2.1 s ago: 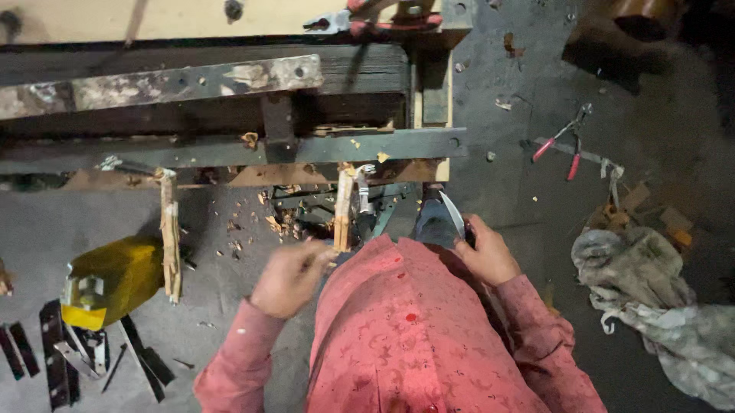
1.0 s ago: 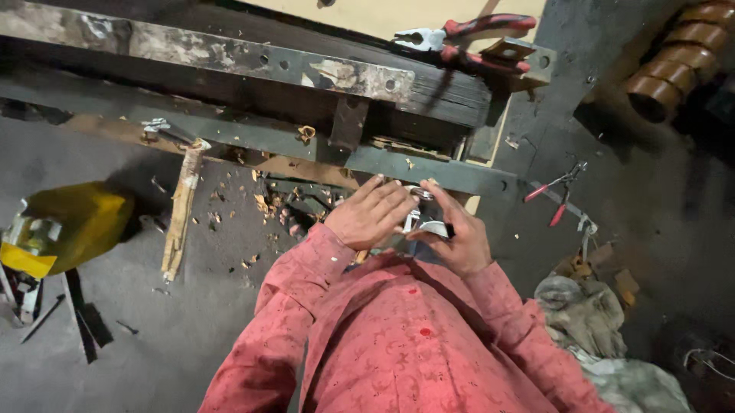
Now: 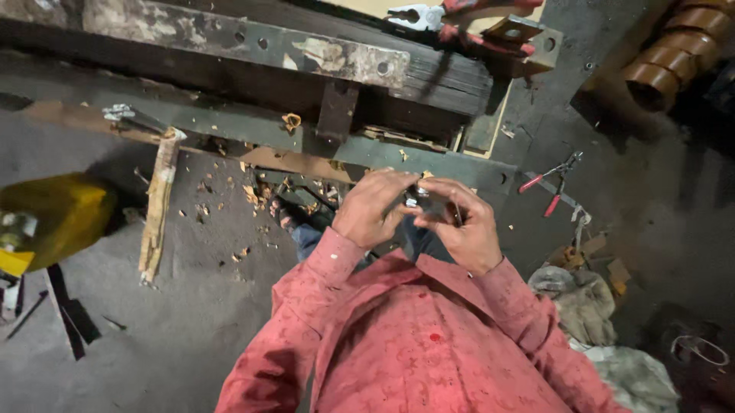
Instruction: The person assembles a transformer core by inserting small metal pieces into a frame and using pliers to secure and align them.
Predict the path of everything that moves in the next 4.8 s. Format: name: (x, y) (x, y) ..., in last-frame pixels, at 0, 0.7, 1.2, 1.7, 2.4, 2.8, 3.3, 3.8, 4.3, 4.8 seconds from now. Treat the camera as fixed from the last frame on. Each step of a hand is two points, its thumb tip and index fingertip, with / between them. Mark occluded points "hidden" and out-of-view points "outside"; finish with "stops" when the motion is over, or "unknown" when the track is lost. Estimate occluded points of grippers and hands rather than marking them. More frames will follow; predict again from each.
knife with dark handle: (457, 213) (455, 212) (453, 210) (454, 202) (496, 106) (466, 54) outside outside outside outside
combination pliers with red and black handles: (454, 19) (454, 19) (454, 19) (454, 19) (454, 19) (454, 19) (454, 19) (454, 19) outside outside
left hand: (412, 207)/(415, 173) (413, 200)/(412, 187) (414, 199)/(417, 177) (410, 188)/(416, 177) outside/(360, 388) (321, 404)/(307, 385) (262, 405)/(246, 391) (256, 373)/(243, 361) (252, 388)/(239, 378) (262, 383)/(250, 373)
right hand: (419, 220)/(423, 188) (413, 210)/(426, 192) (432, 213)/(425, 180) (425, 199)/(425, 183) (499, 177)/(509, 126) (475, 124)/(490, 60) (389, 22)/outside outside (486, 22)/outside (484, 34)/outside

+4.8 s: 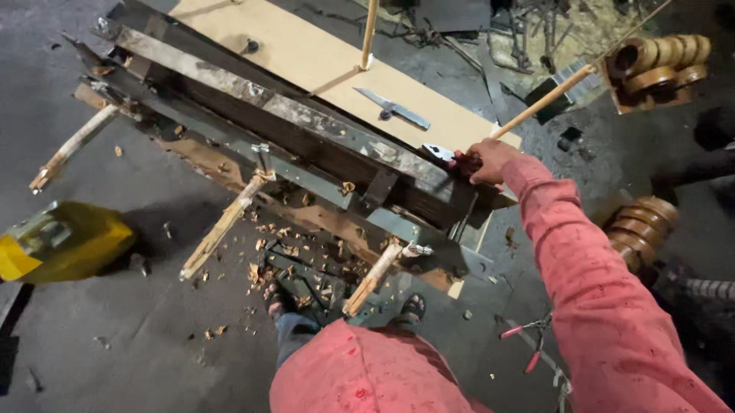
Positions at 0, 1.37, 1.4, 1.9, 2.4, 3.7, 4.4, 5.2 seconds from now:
combination pliers with red and black handles: (458, 162) (536, 339) (536, 337) (538, 345) (476, 327) (459, 301) (468, 300) (451, 310)
left hand: (256, 368)/(250, 355) (453, 285)/(449, 272) (461, 291)/(457, 276) outside (439, 276)/(439, 260) (415, 249)/(417, 246) (416, 258)/(419, 256) (411, 261)/(416, 261)
right hand: (472, 183)/(468, 155) (519, 361)/(510, 343) (518, 364)/(510, 344) (516, 391)/(524, 338) (462, 365)/(464, 334) (455, 334)/(443, 307) (479, 333)/(445, 296) (450, 344)/(442, 321)

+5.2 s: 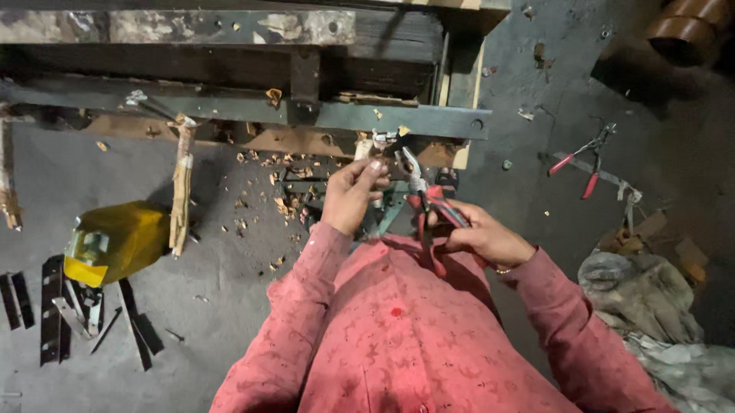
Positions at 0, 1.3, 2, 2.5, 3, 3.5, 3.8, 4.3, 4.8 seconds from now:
combination pliers with red and black handles: (427, 206) (441, 178) (442, 173) (443, 181) (420, 187) (389, 195) (385, 193) (385, 185) (397, 187)
left hand: (376, 165)/(385, 161) (395, 158)/(403, 156) (394, 161)/(400, 168) (400, 174)/(406, 174) (393, 171)/(396, 167) (376, 170)/(376, 162) (375, 170)/(370, 150) (371, 175)/(366, 150) (375, 177)/(370, 152)
right hand: (444, 239)/(430, 217) (476, 202)/(453, 190) (462, 188)/(434, 186) (457, 208)/(460, 211) (438, 228)/(412, 208) (396, 242)/(372, 197) (395, 235)/(373, 192) (399, 223)/(367, 197) (417, 219)/(397, 211)

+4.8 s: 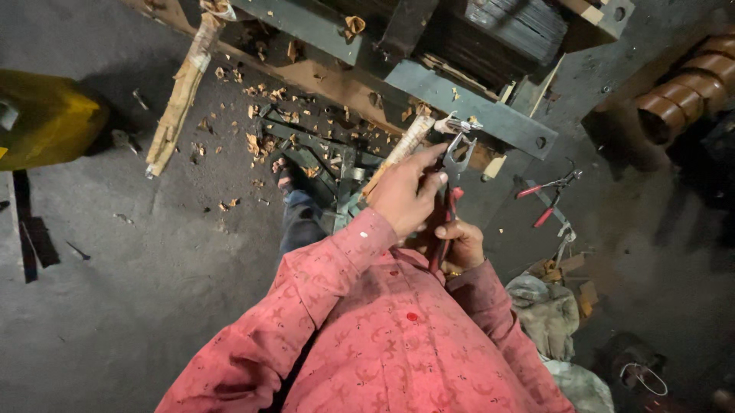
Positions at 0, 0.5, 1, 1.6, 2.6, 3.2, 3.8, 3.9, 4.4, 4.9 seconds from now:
left hand: (438, 178)/(442, 148) (418, 202)/(400, 170) (424, 204)/(418, 185) (432, 198)/(413, 174) (442, 193)/(419, 196) (441, 195)/(417, 199) (440, 195)/(425, 193) (436, 192)/(428, 182) (430, 191)/(422, 177) (430, 190)/(431, 181)
right hand: (444, 230)/(422, 211) (437, 225)/(417, 174) (443, 222)/(428, 173) (452, 215)/(425, 174) (439, 213)/(426, 185) (438, 217)/(420, 190) (439, 220)/(420, 192) (440, 219)/(420, 191) (440, 205)/(433, 166) (451, 185)/(433, 172)

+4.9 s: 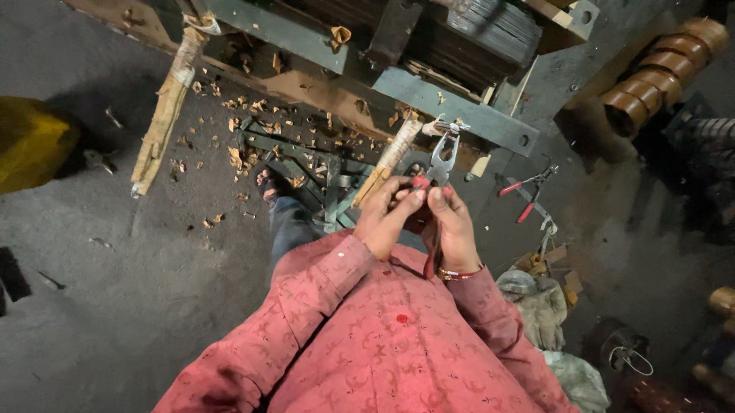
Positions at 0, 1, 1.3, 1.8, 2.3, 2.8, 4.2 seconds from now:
left hand: (420, 196)/(418, 187) (422, 194)/(426, 198) (425, 197)/(431, 194) (439, 200)/(435, 207) (426, 188)/(428, 192) (431, 192)/(427, 192) (431, 194)/(422, 190)
right hand: (439, 190)/(420, 178) (445, 205)/(413, 188) (449, 208)/(419, 189) (458, 206)/(432, 190) (438, 210)/(429, 188) (453, 218)/(444, 210) (445, 228)/(441, 229)

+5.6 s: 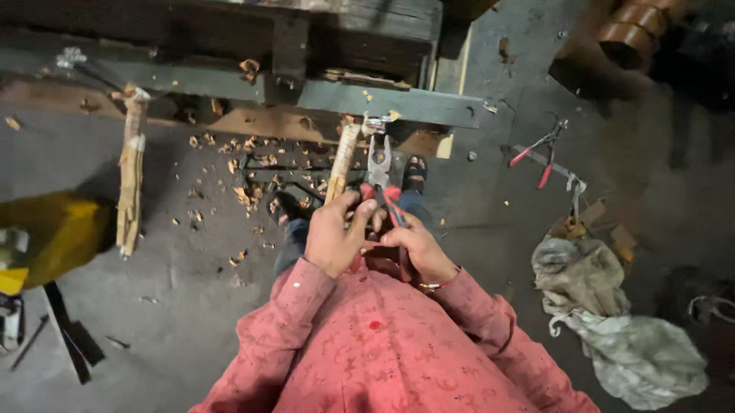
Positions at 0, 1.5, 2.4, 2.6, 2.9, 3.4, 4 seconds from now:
combination pliers with red and black handles: (379, 195) (435, 195) (426, 192) (422, 189) (412, 191) (404, 189) (412, 189)
left hand: (371, 201)/(362, 208) (371, 123)/(370, 125) (364, 137)/(373, 135) (366, 145)/(372, 136) (371, 148)/(375, 131) (355, 167)/(361, 159) (382, 128)/(384, 105)
right hand: (388, 239)/(380, 227) (428, 238)/(426, 226) (421, 238)/(423, 228) (416, 235)/(418, 225) (409, 235)/(411, 225) (417, 238)/(403, 224) (428, 235)/(407, 215)

